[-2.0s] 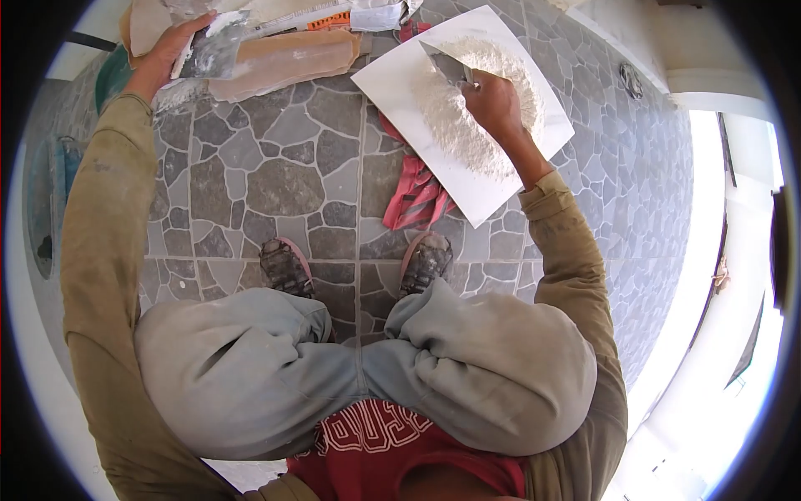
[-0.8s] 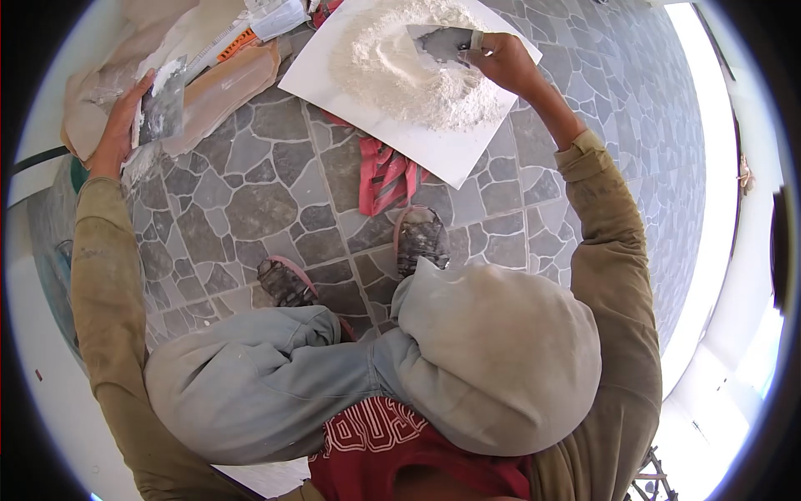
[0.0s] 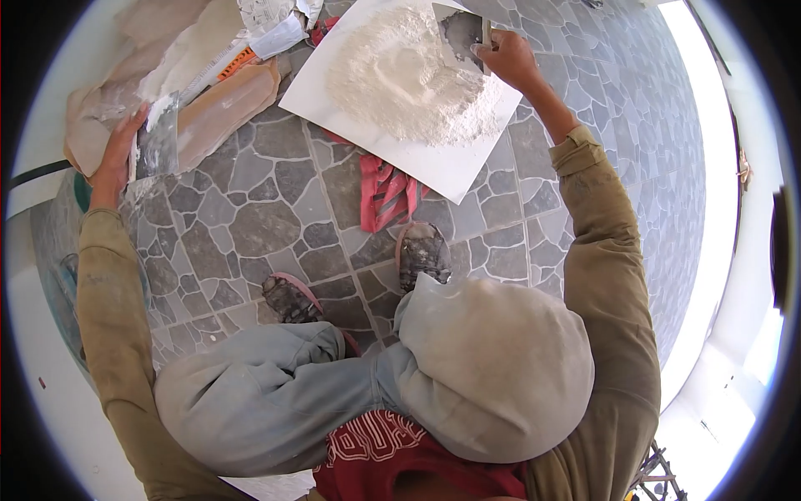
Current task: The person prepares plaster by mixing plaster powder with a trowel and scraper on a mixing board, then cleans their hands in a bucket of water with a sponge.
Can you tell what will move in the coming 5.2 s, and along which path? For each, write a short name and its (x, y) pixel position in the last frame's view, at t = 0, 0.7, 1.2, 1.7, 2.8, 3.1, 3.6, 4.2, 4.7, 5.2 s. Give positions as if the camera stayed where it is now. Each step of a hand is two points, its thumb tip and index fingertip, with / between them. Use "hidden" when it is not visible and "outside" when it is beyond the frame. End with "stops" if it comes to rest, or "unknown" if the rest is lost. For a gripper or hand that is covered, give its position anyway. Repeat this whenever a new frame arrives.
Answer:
metal scraper with dark patch: (463, 36) (452, 35) (443, 3) (380, 20) (441, 2) (498, 86) (448, 183) stops
shiny plaster-dusted metal scraper: (155, 143) (161, 141) (159, 140) (181, 120) (407, 47) (282, 79) (309, 99) stops
blue bucket with yellow label: (60, 269) (60, 269) (60, 269) (60, 269) (60, 269) (60, 269) (60, 269) (87, 324) (97, 321) (157, 242)
left hand: (144, 105)/(153, 109) (150, 104)/(159, 109) (146, 103)/(155, 109) (165, 96)/(172, 95) (395, 36)/(396, 28) (273, 54)/(273, 54) (201, 117)/(186, 87) (96, 304)/(88, 304) (144, 260)/(135, 275) (206, 210)/(189, 186)
right hand: (475, 53)/(481, 47) (463, 29)/(458, 18) (444, 17)/(451, 14) (398, 35)/(404, 28) (467, 3)/(467, 18) (522, 87)/(512, 94) (474, 196)/(468, 198) (495, 183)/(492, 170) (365, 230)/(366, 233) (383, 253)/(386, 255)

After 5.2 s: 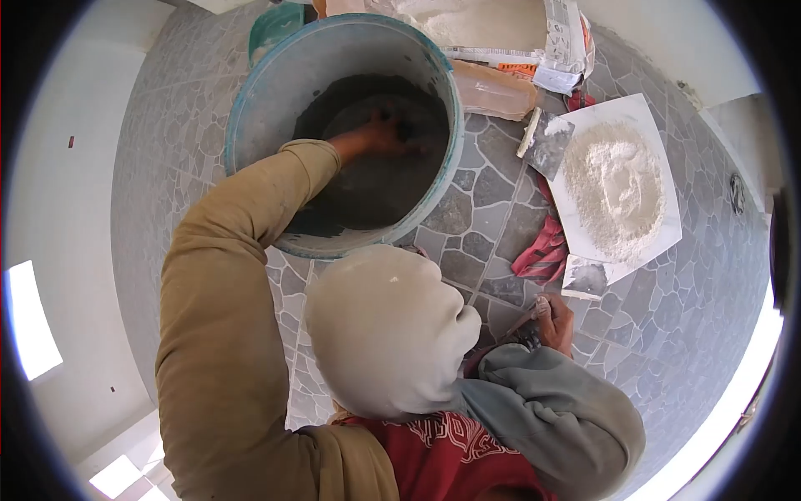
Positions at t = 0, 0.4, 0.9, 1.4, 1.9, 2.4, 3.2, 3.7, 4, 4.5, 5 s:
blue sponge: hidden hidden outside (650, 186) (651, 188) (566, 149) (355, 131) (634, 48) (700, 179) (653, 192) (658, 182)
left hand: (411, 151)/(403, 117) (378, 144)/(386, 133) unknown
right hand: (543, 300)/(537, 302) (547, 321)/(539, 326) (553, 316)/(539, 319) (559, 319)/(547, 329) (559, 319)/(548, 327) (557, 315)/(545, 317) (553, 311)/(541, 313) (553, 313)/(542, 316) (560, 317)/(549, 324) stops

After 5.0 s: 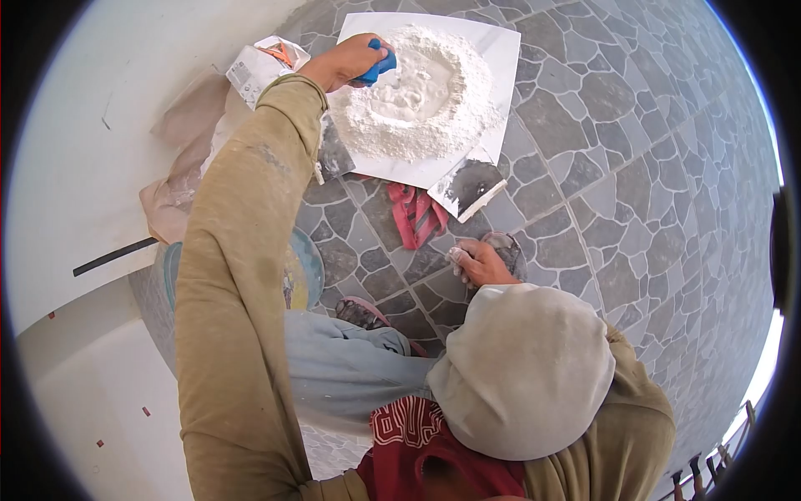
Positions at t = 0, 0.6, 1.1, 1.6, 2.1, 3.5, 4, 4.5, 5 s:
blue sponge: (378, 64) (365, 81) (164, 300) (162, 305) (160, 310) (385, 79) (164, 149) (176, 321) hidden
left hand: (390, 53)/(394, 53) (373, 66)/(374, 71) (146, 275)/(174, 274) (266, 272)/(259, 271) (136, 309)/(156, 280) (390, 64)/(399, 64) (128, 93)/(178, 77) (148, 318)/(179, 316) outside
right hand: (454, 252)/(457, 265) (454, 252)/(456, 265) (455, 248)/(451, 260) (457, 247)/(453, 259) (455, 248)/(451, 261) (454, 246)/(451, 259) (451, 247)/(450, 260) (395, 278)/(424, 285) unknown

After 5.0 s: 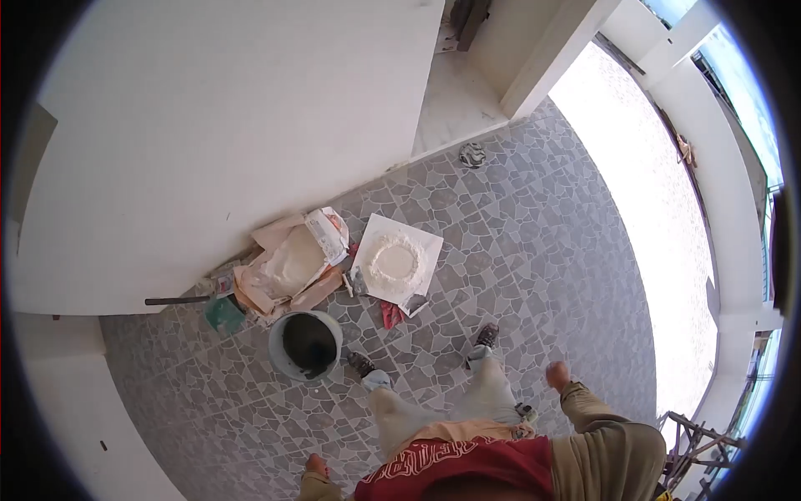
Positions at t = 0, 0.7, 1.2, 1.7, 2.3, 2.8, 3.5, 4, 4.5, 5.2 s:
left hand: (317, 450)/(323, 457) (451, 239)/(453, 243) (501, 60)/(497, 64) (425, 46)/(424, 54) outside outside outside outside outside outside
right hand: (548, 373)/(549, 375) (597, 255)/(598, 258) (576, 133)/(575, 135) (483, 10)/(484, 13) outside outside outside outside outside outside

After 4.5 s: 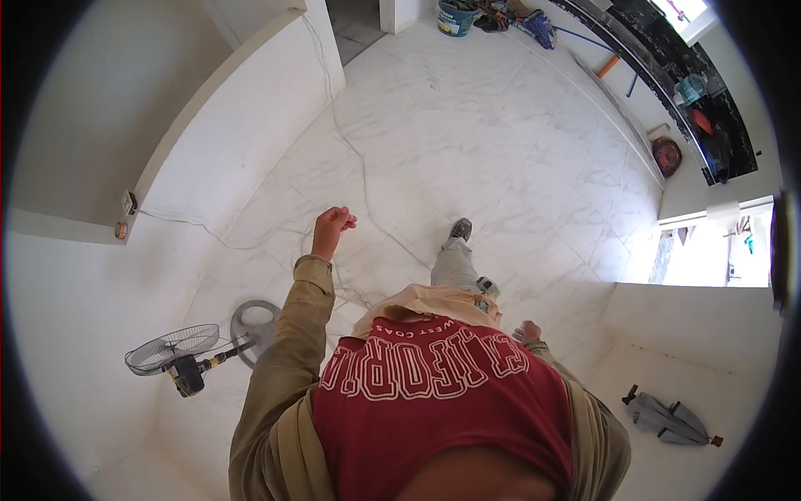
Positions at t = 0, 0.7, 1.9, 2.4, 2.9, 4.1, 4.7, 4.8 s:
left hand: (343, 210)/(348, 220) (338, 134)/(343, 134) outside outside outside outside (387, 9)/(386, 10) (388, 5)/(388, 8)
right hand: (525, 317)/(521, 322) (477, 22)/(476, 24) outside outside outside outside (389, 15)/(390, 18) (387, 14)/(388, 16)

